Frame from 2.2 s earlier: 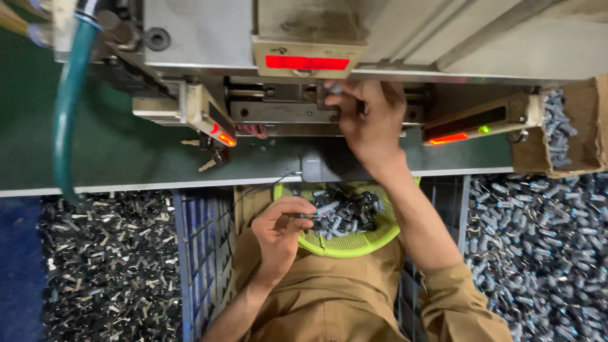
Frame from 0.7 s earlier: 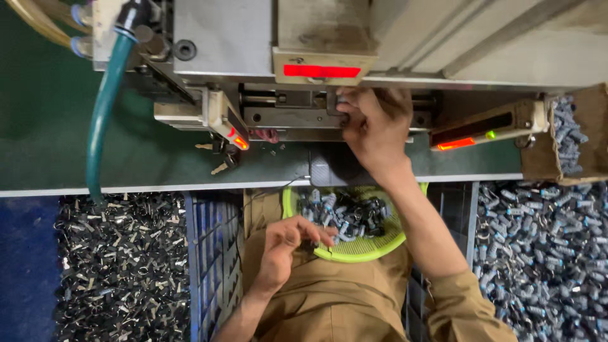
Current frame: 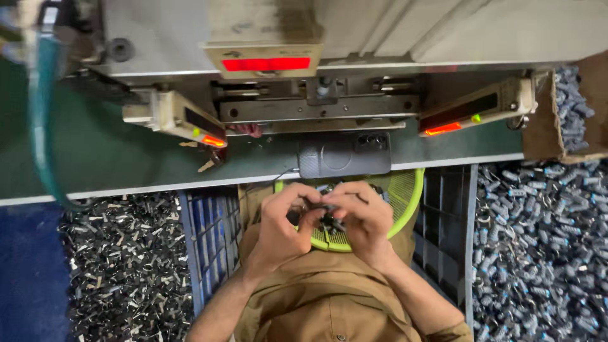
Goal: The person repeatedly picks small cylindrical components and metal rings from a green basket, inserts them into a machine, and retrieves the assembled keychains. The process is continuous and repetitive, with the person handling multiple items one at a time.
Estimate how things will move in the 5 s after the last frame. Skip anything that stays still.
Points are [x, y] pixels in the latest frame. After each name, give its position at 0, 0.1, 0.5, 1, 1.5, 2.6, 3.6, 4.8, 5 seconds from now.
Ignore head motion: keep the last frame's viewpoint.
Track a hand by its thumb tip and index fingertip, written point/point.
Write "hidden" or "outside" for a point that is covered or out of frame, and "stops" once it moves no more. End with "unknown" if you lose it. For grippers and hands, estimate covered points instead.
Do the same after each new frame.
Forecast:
grey-blue cylindrical component: [326, 206] [335, 200] [354, 175] [327, 85] [322, 89] hidden hidden hidden hidden
grey-blue cylindrical component: hidden hidden hidden hidden [321, 213] [316, 80] [325, 90] hidden hidden
grey-blue cylindrical component: hidden hidden hidden hidden hidden hidden [335, 207] [313, 92] [313, 92]
grey-blue cylindrical component: hidden hidden hidden hidden hidden hidden hidden [294, 220] [305, 206]
left hand: [316, 214]/[313, 204] [317, 210]/[315, 202] [299, 227]/[304, 224] [281, 223]/[289, 235] [310, 213]/[302, 204] [341, 196]/[346, 185] [325, 215]/[324, 216] [293, 225]/[293, 210] [287, 223]/[287, 215]
right hand: [346, 206]/[331, 198] [342, 200]/[347, 185] [350, 178]/[368, 171] [349, 92]/[331, 83] [331, 210]/[336, 202] [338, 94]/[325, 81] [332, 210]/[350, 199] [309, 226]/[305, 220] [305, 217]/[308, 202]

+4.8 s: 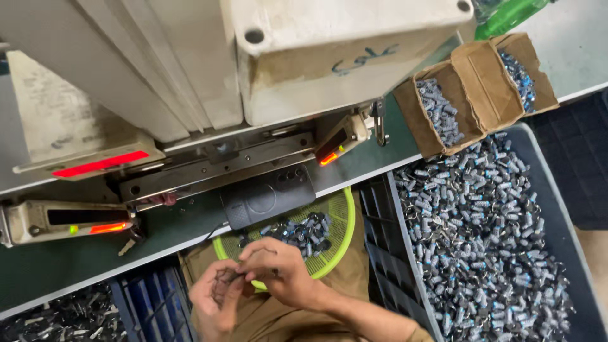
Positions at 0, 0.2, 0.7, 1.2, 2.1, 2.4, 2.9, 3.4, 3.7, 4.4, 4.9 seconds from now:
grey-blue cylindrical component: [237, 271] [245, 254] [267, 205] [282, 171] hidden hidden hidden hidden hidden hidden hidden
grey-blue cylindrical component: hidden hidden hidden hidden hidden hidden hidden [273, 257] [288, 242] [229, 136] [227, 141]
black metal clip: hidden hidden hidden hidden hidden hidden hidden hidden [270, 259] [250, 260] hidden
left hand: [239, 276]/[236, 261] [230, 276]/[228, 269] outside [270, 293]/[264, 276] [262, 264]/[266, 248] [266, 262]/[261, 244] [278, 256]/[272, 236] [267, 257]/[263, 249] [277, 260]/[268, 247] [249, 266]/[256, 257] [232, 268]/[243, 268]
right hand: [255, 272]/[247, 268] [249, 264]/[248, 248] [274, 197]/[285, 190] [282, 192]/[281, 158] [446, 124]/[462, 118] [304, 222]/[306, 220] [285, 238]/[285, 231] [285, 253]/[282, 250] [291, 243]/[299, 230] [245, 143]/[238, 137] [251, 260]/[244, 236]

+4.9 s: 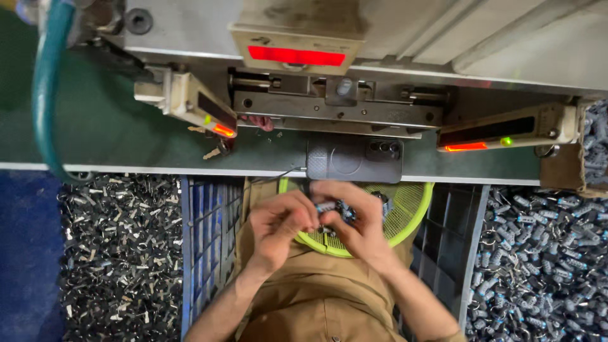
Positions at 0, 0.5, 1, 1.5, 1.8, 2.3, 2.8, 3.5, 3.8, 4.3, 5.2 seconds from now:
grey-blue cylindrical component: [326, 206] [336, 212] [354, 92] [340, 85] [342, 90] [342, 90] hidden hidden hidden hidden hidden
grey-blue cylindrical component: hidden hidden hidden hidden hidden [365, 210] [351, 81] [339, 90] [339, 90] hidden hidden
grey-blue cylindrical component: hidden hidden hidden hidden hidden hidden hidden [322, 224] [346, 216] [332, 214] [329, 77]
left hand: [304, 217]/[309, 220] [319, 219]/[315, 215] [326, 243]/[320, 225] [344, 203]/[352, 188] [341, 222]/[338, 216] [341, 232]/[353, 222] [300, 228]/[314, 240] [324, 225]/[319, 211] [339, 222]/[335, 213] [312, 224]/[309, 222] outside
right hand: [319, 217]/[320, 190] [331, 218]/[353, 209] [369, 98]/[367, 92] [371, 130]/[353, 98] [341, 240]/[348, 222] [366, 212]/[375, 205] [369, 98]/[369, 87] [335, 228]/[336, 215] [344, 224]/[354, 213] [337, 212]/[353, 207] [349, 94]/[348, 92]

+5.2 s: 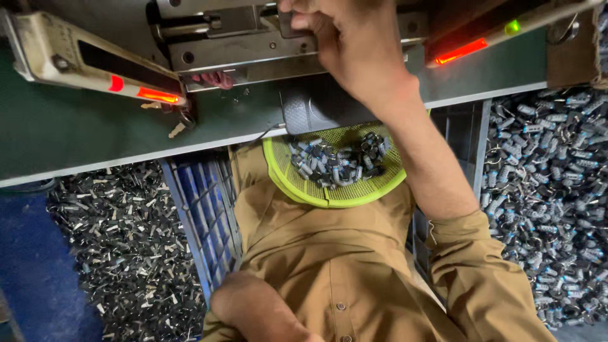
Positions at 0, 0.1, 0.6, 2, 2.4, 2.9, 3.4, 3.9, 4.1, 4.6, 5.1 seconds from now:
grey-blue cylindrical component: [287, 8] [296, 13] [300, 21] hidden hidden hidden hidden hidden hidden hidden hidden
grey-blue cylindrical component: hidden hidden hidden [335, 159] [354, 92] outside [289, 12] [289, 12] [289, 12] hidden hidden
grey-blue cylindrical component: hidden hidden hidden hidden hidden hidden hidden hidden [338, 159] [341, 157] [312, 5]
black metal clip: hidden hidden hidden [317, 172] [202, 249] hidden hidden hidden hidden hidden hidden
left hand: [409, 322]/[414, 332] [409, 323]/[419, 333] [358, 330]/[352, 334] [317, 180]/[311, 174] [212, 215]/[199, 215] [248, 187]/[268, 189] [322, 153]/[324, 140] [332, 150]/[333, 147] [328, 156]/[326, 153] [325, 171]/[321, 167] [183, 242]/[220, 254]
right hand: [305, 15]/[301, 9] [325, 30]/[307, 21] [335, 188]/[335, 169] [334, 158]/[345, 148] [335, 107]/[346, 83] [324, 0]/outside [360, 109]/[357, 106] [349, 154]/[349, 150] [340, 166]/[341, 153] [338, 157]/[355, 143] [329, 27]/[331, 16]

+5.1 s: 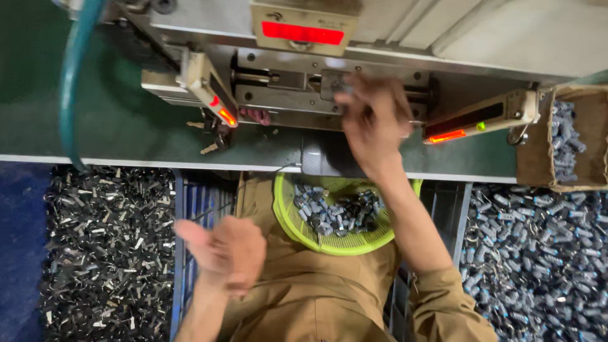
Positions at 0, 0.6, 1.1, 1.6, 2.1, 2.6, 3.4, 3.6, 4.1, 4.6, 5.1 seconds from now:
grey-blue cylindrical component: [345, 87] [331, 85] [331, 85] hidden hidden hidden hidden hidden hidden hidden hidden
grey-blue cylindrical component: hidden hidden hidden [319, 207] [331, 212] [339, 196] [435, 208] [603, 184] hidden hidden hidden
left hand: [193, 250]/[224, 268] [306, 196]/[307, 195] [299, 208]/[304, 204] [318, 217]/[310, 213] [313, 216]/[322, 210] [92, 317]/[126, 321] [315, 225]/[323, 210] [308, 230]/[313, 215] [324, 231]/[330, 216] [339, 228]/[341, 216] [315, 242]/[324, 232]
right hand: [355, 105]/[360, 99] [341, 186]/[344, 187] [325, 217]/[329, 205] [325, 216]/[327, 211] [335, 215]/[342, 207] [335, 209]/[343, 190] [435, 208]/[443, 213] [578, 176]/[607, 198] [347, 230]/[354, 214] [358, 224]/[367, 215] [352, 213]/[362, 207]

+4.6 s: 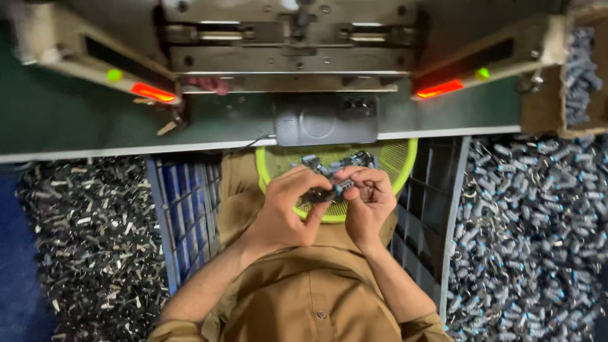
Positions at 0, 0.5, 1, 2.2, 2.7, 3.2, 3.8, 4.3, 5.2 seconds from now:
grey-blue cylindrical component: [343, 186] [340, 174] [305, 30] [315, 40] hidden hidden hidden hidden hidden
grey-blue cylindrical component: hidden hidden hidden [332, 167] [305, 27] [299, 35] [299, 35] hidden hidden
grey-blue cylindrical component: hidden hidden hidden hidden hidden [363, 182] [332, 185] [392, 154] [283, 29]
left hand: [325, 198]/[325, 186] [299, 216]/[306, 206] [274, 189]/[290, 197] [276, 216]/[286, 209] [310, 171]/[316, 161] [313, 178]/[314, 170] [316, 209]/[322, 195] [290, 213]/[295, 191] [340, 192]/[333, 185]
right hand: [346, 191]/[356, 179] [339, 179]/[351, 170] [326, 41]/[319, 38] [327, 167]/[345, 160] [318, 25]/[315, 14] [338, 161]/[341, 155] [335, 189]/[341, 178] [376, 156]/[391, 139] [312, 57]/[293, 29]

